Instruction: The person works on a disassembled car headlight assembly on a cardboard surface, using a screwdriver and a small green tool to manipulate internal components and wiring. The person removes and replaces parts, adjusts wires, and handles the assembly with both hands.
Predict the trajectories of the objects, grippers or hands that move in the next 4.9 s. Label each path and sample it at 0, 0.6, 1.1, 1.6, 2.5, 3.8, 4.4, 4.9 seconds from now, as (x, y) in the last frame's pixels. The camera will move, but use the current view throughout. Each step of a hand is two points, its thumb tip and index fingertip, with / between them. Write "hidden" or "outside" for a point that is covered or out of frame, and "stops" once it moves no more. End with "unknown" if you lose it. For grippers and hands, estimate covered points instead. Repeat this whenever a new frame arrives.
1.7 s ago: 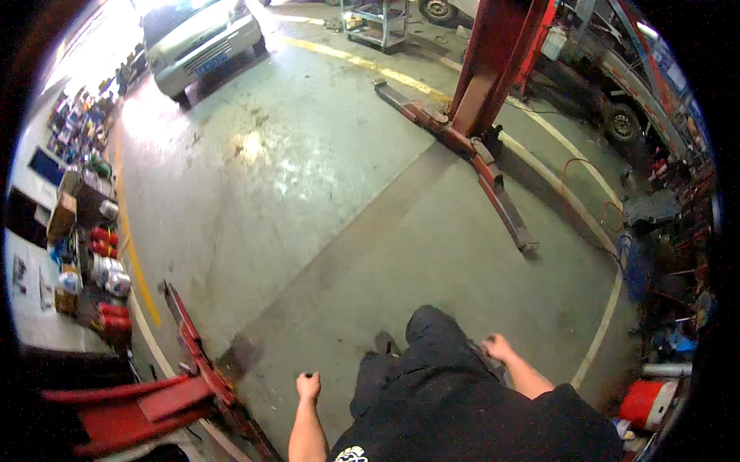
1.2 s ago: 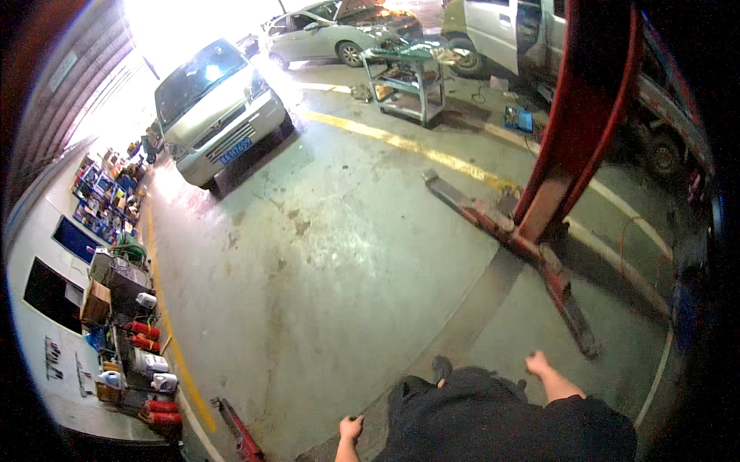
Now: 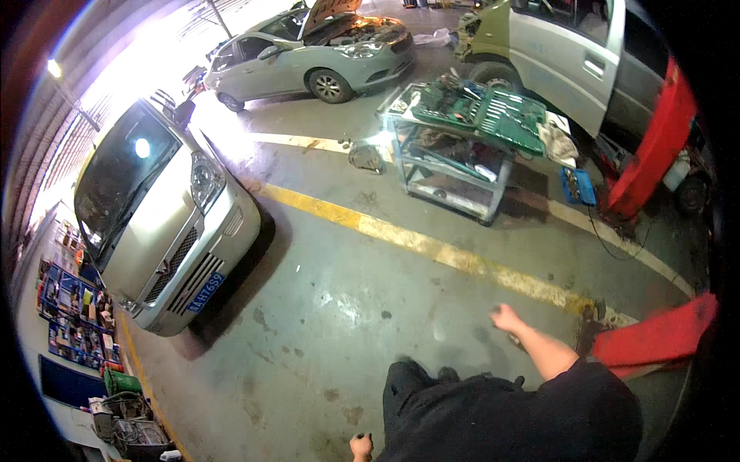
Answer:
red and black work light: (379, 142) (379, 142) (379, 142) (379, 142) (379, 142) (386, 137) (380, 137) (399, 139)
left hand: (369, 435)/(366, 438) (285, 274)/(284, 279) (270, 213)/(270, 216) (253, 172)/(252, 175) (331, 80)/(330, 80) (422, 104)/(423, 106) (422, 104)/(422, 105) (413, 111)/(412, 112)
right hand: (489, 315)/(491, 310) (436, 262)/(442, 268) (354, 141)/(361, 141) (342, 177)/(343, 180) (316, 134)/(314, 134) (395, 130)/(389, 136) (380, 128)/(376, 138) (394, 135)/(394, 144)

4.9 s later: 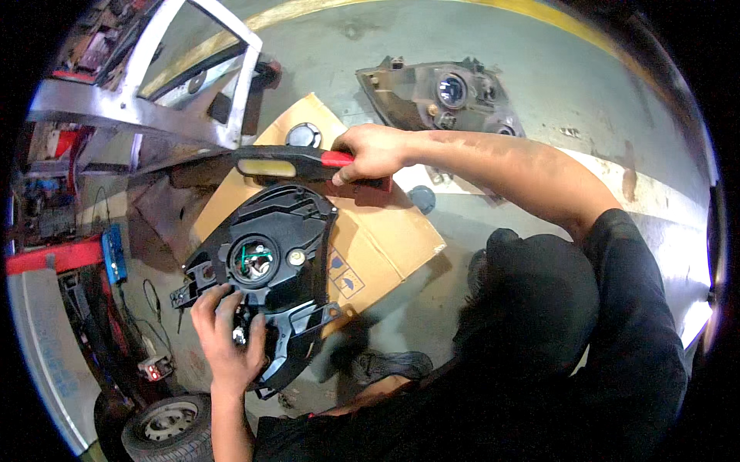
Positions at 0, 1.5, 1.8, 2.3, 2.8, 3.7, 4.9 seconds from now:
black headlight assembly: (268, 280) (226, 298) (241, 285) (264, 288) (269, 286) (247, 306) (266, 288)
small halogen bulb: hidden (296, 219) (296, 219) (281, 200) (262, 175) (230, 267) (268, 241)
left hand: (253, 318)/(235, 295) (182, 307)/(141, 283) (219, 312)/(176, 285) (266, 325)/(227, 301) (280, 325)/(246, 297) (239, 297)/(222, 286) (245, 302)/(252, 278)
right hand: (341, 184)/(340, 159) (472, 225)/(471, 220) (400, 222)/(382, 206) (317, 235)/(301, 225) (266, 160)/(266, 163) (244, 249)/(232, 248) (284, 241)/(277, 224)

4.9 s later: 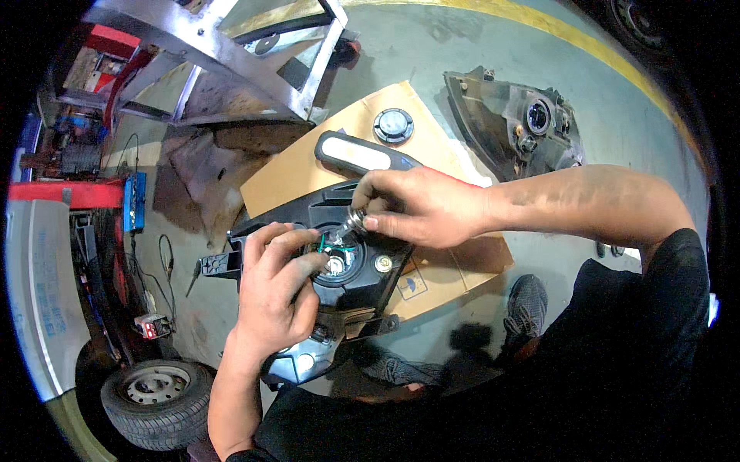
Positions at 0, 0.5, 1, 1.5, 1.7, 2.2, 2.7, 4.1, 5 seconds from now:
small halogen bulb: (353, 223) (364, 226) (362, 226) (370, 232) (365, 235) (366, 241) (372, 241) (368, 216) (417, 260)
left hand: (304, 286)/(321, 260) (316, 297)/(326, 265) (311, 306)/(333, 265) (319, 314)/(322, 280) (314, 313)/(315, 285) (313, 316)/(319, 284) (318, 324)/(336, 297) (330, 301)/(336, 282) (318, 335)/(317, 309)
right hand: (370, 226)/(362, 206) (379, 228)/(373, 215) (380, 230)/(374, 214) (389, 240)/(383, 223) (386, 250)/(377, 222) (383, 254)/(376, 232) (388, 248)/(385, 236) (397, 209)/(392, 205) (519, 256)/(523, 231)

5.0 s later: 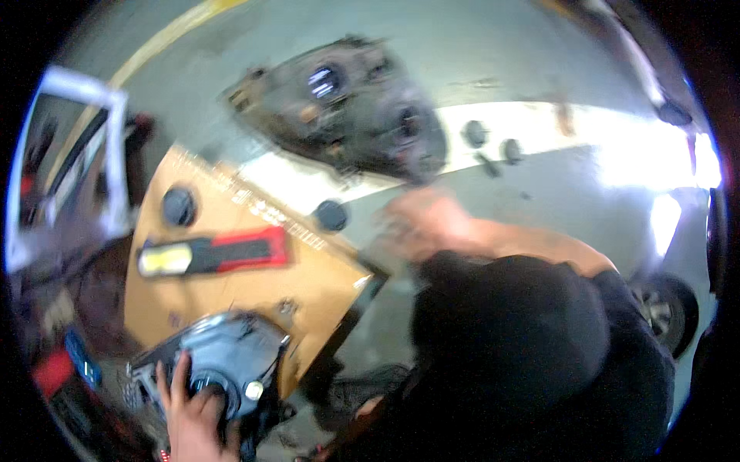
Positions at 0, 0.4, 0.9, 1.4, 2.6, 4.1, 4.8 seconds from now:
black headlight assembly: (225, 375) (228, 367) (227, 366) (222, 373) (218, 374) (211, 373) (216, 369)
green-handled screwdriver: (486, 164) (486, 164) (494, 160) (314, 265) (275, 389) (231, 371) (212, 375)
left hand: (234, 421)/(220, 401) (263, 414)/(232, 388) (252, 400)/(226, 385) (269, 404)/(208, 388) (272, 419)/(184, 385) (269, 411)/(186, 382) (268, 411)/(185, 380)
right hand: (402, 242)/(394, 213) (512, 180)/(525, 166) (509, 152)/(518, 147) (466, 179)/(452, 142) (259, 397)/(245, 387) (243, 391)/(226, 379) (263, 403)/(243, 389)

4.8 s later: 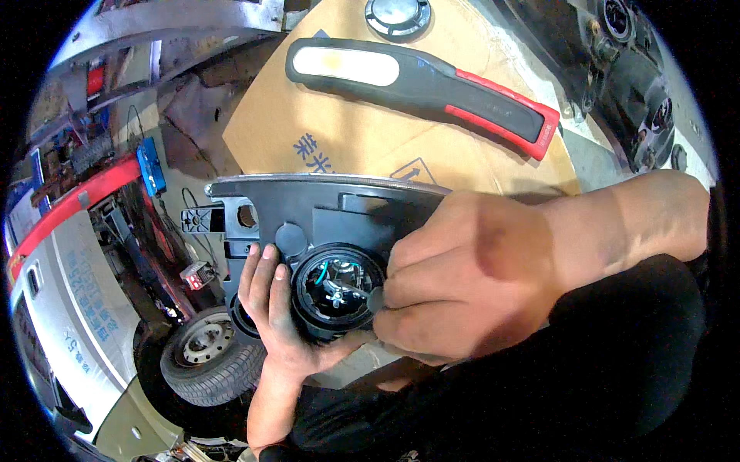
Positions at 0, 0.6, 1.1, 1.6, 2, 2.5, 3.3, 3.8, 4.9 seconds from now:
black headlight assembly: (330, 256) (343, 253) (337, 267) (308, 257) (332, 254) (331, 272) (308, 292) (308, 292) (329, 264)
small halogen bulb: hidden hidden hidden hidden (457, 224) (473, 304) (424, 336) (425, 332) (412, 317)
green-handled screwdriver: (377, 299) (620, 172) (515, 181) (522, 184) stops
left hand: (370, 326)/(281, 265) (331, 308)/(318, 281) (289, 284)/(276, 268) (248, 274)/(232, 261) (291, 257)/(271, 240) (310, 267)/(297, 254) (307, 317)/(293, 316) (295, 295)/(301, 281) (292, 244)/(292, 225)
right hand: (410, 344)/(393, 317) (677, 217)/(631, 173) (525, 233)/(508, 210) (455, 232)/(446, 210) (480, 261)/(475, 241) (484, 335)/(462, 307) (433, 351)/(424, 328) (432, 365)/(413, 337) (422, 341)/(408, 313)

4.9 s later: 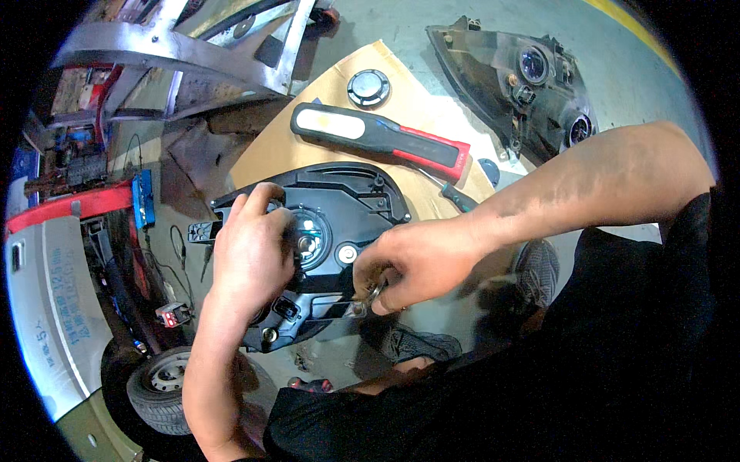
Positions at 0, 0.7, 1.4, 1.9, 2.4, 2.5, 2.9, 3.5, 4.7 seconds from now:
black headlight assembly: (310, 252) (297, 254) (300, 264) (297, 253) (284, 268) (278, 272) (274, 269) (272, 259) (298, 253)
small halogen bulb: (371, 296) (351, 213) hidden hidden (371, 217) (375, 227) (373, 234) (366, 255) (352, 280)
left hand: (283, 240)/(285, 226) (281, 228)/(278, 226) (289, 223)/(286, 206) (282, 217)/(280, 207) (276, 214)/(281, 204) (272, 214)/(277, 205) (264, 215)/(272, 207) (271, 230)/(273, 230) (287, 228)/(285, 223)
right hand: (380, 312)/(369, 297) (327, 239)/(336, 223) (285, 227)/(304, 234) (289, 180)/(326, 200) (346, 250)/(362, 241) (355, 258)/(371, 250) (357, 263)/(374, 257) (360, 281)/(368, 271) (362, 292)/(351, 278)

